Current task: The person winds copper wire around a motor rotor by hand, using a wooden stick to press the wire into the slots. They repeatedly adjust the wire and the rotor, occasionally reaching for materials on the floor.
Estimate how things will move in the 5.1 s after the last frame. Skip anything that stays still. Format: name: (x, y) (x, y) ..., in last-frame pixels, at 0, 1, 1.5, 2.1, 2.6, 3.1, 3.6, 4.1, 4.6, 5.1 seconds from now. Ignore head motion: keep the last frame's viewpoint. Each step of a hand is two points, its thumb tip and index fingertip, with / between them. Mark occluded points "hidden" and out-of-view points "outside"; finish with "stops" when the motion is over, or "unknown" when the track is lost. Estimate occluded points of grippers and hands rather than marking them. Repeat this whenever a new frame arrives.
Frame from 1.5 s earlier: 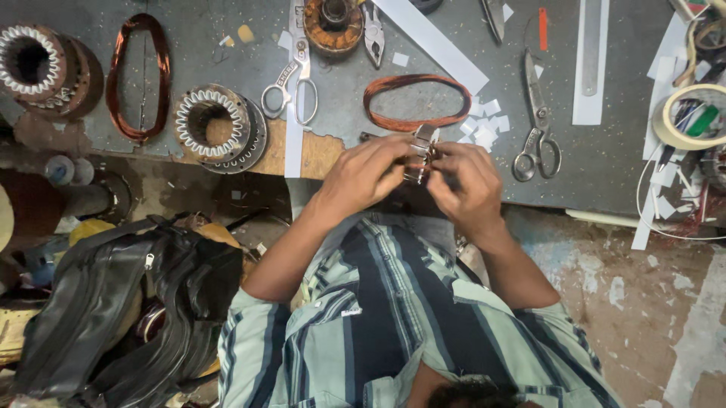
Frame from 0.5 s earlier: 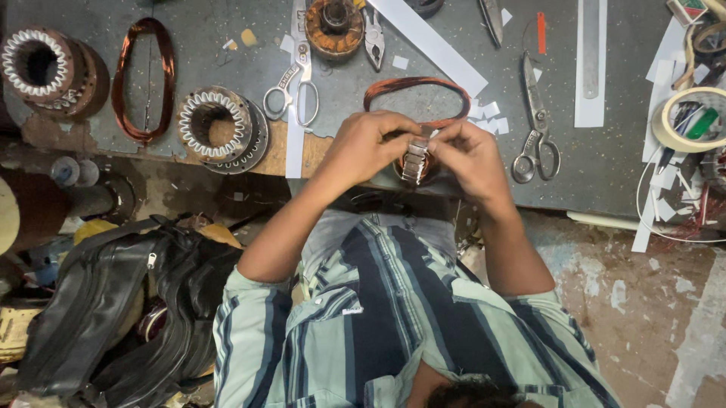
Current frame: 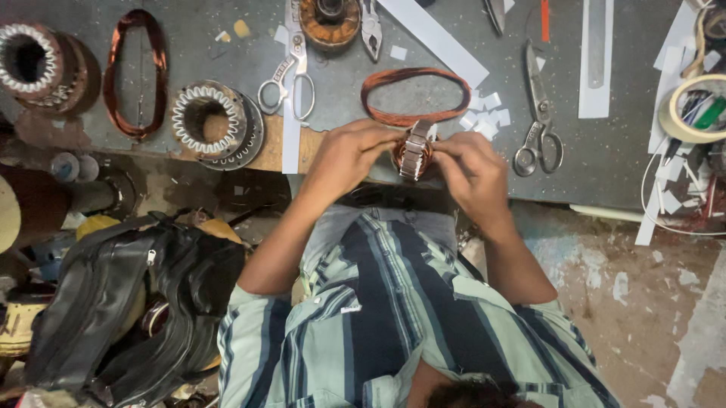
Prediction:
small white insulation paper piece: hidden (426, 200) (425, 195) (434, 151) (421, 148) hidden hidden hidden hidden hidden
left hand: (392, 147)/(399, 130) (415, 201)/(421, 185) (412, 197)/(418, 189) (410, 163)/(412, 135) (408, 163)/(411, 135) (412, 168)/(401, 145) (399, 163)/(403, 143) (406, 156)/(410, 140) (412, 166)/(420, 146) (410, 91)/(425, 45)
right hand: (443, 153)/(445, 146) (433, 208)/(437, 192) (430, 201)/(430, 190) (445, 152)/(445, 145) (432, 163)/(435, 149) (414, 182)/(433, 160) (433, 163)/(444, 151) (435, 184)/(448, 159) (435, 178)/(453, 168) (469, 92)/(458, 59)

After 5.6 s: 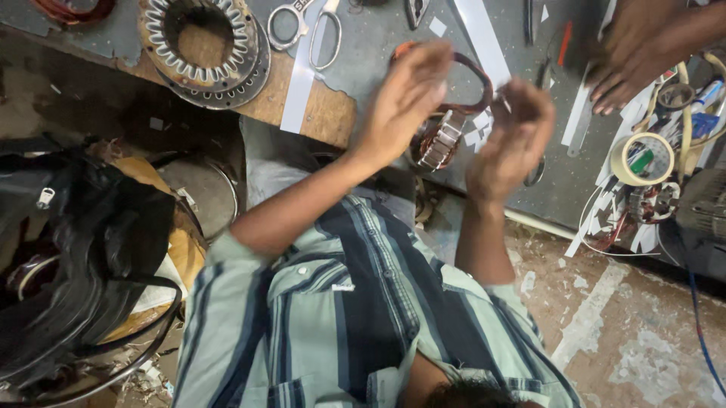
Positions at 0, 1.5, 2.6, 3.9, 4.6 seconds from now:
copper wire coil: (447, 77) (447, 77) (447, 83) (468, 81) (485, 84)
left hand: (442, 88)/(443, 41) (419, 180)/(397, 116) (443, 51)/(443, 47) (449, 83)/(468, 33) (405, 85)/(403, 34)
right hand: (529, 128)/(527, 92) (417, 177)/(454, 141) (410, 170)/(452, 121) (491, 60)/(495, 27) (555, 53)/(540, 41)

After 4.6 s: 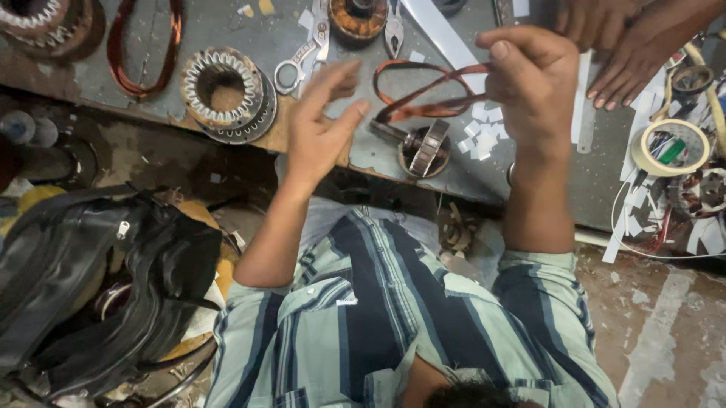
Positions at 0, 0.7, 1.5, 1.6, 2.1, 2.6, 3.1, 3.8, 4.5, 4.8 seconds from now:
copper wire coil: (448, 93) (460, 125) (453, 146) (453, 148) (453, 145) (465, 159) (460, 156) (420, 159) (432, 171) (444, 179)
left hand: (367, 103)/(354, 62) (389, 160)/(402, 148) (390, 162)/(396, 154) (385, 160)/(396, 156) (395, 164)/(396, 153) (434, 155)/(483, 109) (433, 135)/(461, 128) (417, 134)/(412, 128) (401, 168)/(420, 127) (436, 176)/(446, 131)
right hand: (497, 54)/(485, 47) (437, 181)/(443, 153) (436, 182)/(433, 174) (431, 182)/(431, 173) (445, 182)/(458, 173) (459, 181)/(475, 169) (485, 146)/(472, 131) (453, 151)/(454, 149) (436, 184)/(438, 146) (466, 191)/(460, 164)

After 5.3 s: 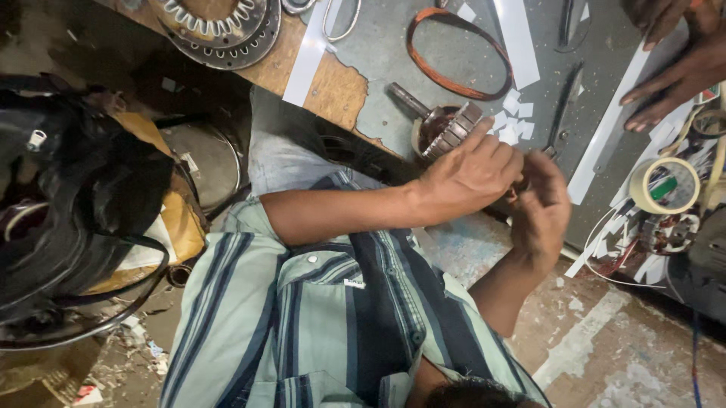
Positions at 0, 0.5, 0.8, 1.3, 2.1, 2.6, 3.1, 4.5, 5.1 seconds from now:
slotted metal motor rotor with shaft: (450, 131) (450, 131) (450, 131) (450, 131) (450, 131) (450, 131) (446, 138) (434, 123) (442, 140)
copper wire coil: (513, 190) hidden hidden hidden hidden (475, 170) (473, 170) (441, 146) (456, 182)
left hand: (505, 177)/(511, 153) (519, 170)/(540, 136) (516, 163)/(544, 132) (520, 166)/(550, 131) (507, 171)/(520, 135) (442, 119)/(495, 100) (397, 71)/(412, 67) (478, 220)/(493, 189) (431, 206)/(437, 199)
right hand: (527, 198)/(534, 166) (565, 194)/(545, 180) (552, 187)/(538, 176) (553, 189)/(529, 183) (539, 182)/(538, 160) (510, 175)/(510, 168) (504, 175)/(505, 166) (452, 212)/(448, 184) (475, 179)/(462, 150)

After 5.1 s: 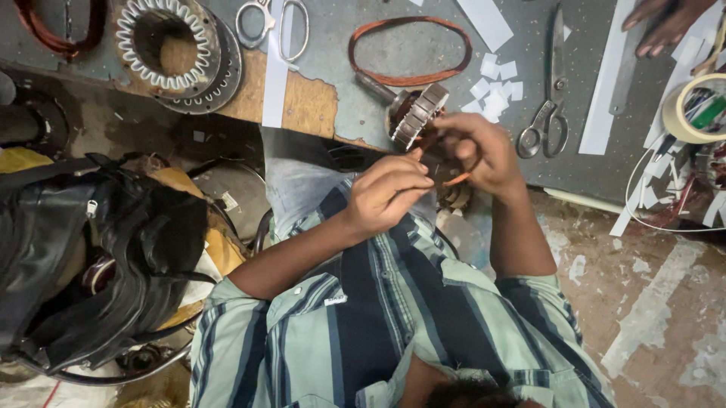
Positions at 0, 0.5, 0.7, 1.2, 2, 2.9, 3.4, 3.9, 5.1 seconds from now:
slotted metal motor rotor with shaft: (417, 116) (433, 121) (438, 121) (447, 119) (448, 116) (447, 121) (476, 118) (498, 129) (473, 52)
copper wire coil: (442, 156) (457, 162) (455, 157) (458, 156) (455, 153) (471, 121) (487, 120) (464, 124) hidden
left hand: (424, 187)/(425, 180) (410, 182)/(422, 165) (401, 164)/(411, 154) (405, 149)/(425, 135) (403, 139)/(413, 127) (402, 115)/(427, 90) (419, 112)/(430, 98) (408, 116)/(413, 106) (396, 125)/(389, 79)
right hand: (459, 149)/(443, 120) (433, 147)/(440, 134) (430, 150)/(441, 138) (433, 150)/(445, 143) (432, 148)/(439, 139) (456, 135)/(454, 125) (451, 143)/(457, 123) (454, 138)/(460, 129) (410, 104)/(398, 90)

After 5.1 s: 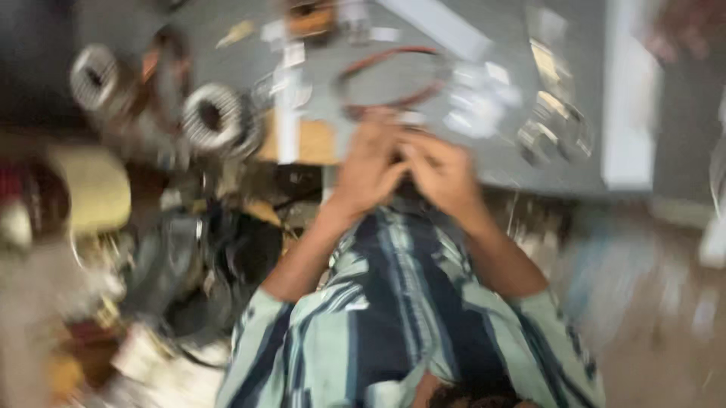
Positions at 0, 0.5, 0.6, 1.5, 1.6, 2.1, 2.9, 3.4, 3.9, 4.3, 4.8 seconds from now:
slotted metal motor rotor with shaft: (408, 127) (236, 221) (212, 234) (70, 136) stops
left hand: (409, 165)/(399, 124) (340, 174)/(314, 146) (327, 170)/(301, 142) (270, 215)/(256, 196) (270, 223)/(257, 226) (299, 182)/(306, 196) (326, 204)/(328, 219) (311, 207)/(313, 220) (318, 199)/(322, 212) (306, 209)/(310, 225) (303, 185)/(305, 200)
right hand: (409, 151)/(401, 136) (348, 157)/(346, 155) (342, 150)/(342, 151) (296, 166)/(277, 153) (279, 155)/(267, 148) (291, 177)/(291, 178) (338, 183)/(350, 189) (323, 183)/(334, 190) (326, 177)/(334, 184) (315, 191)/(324, 195) (312, 161)/(313, 159)

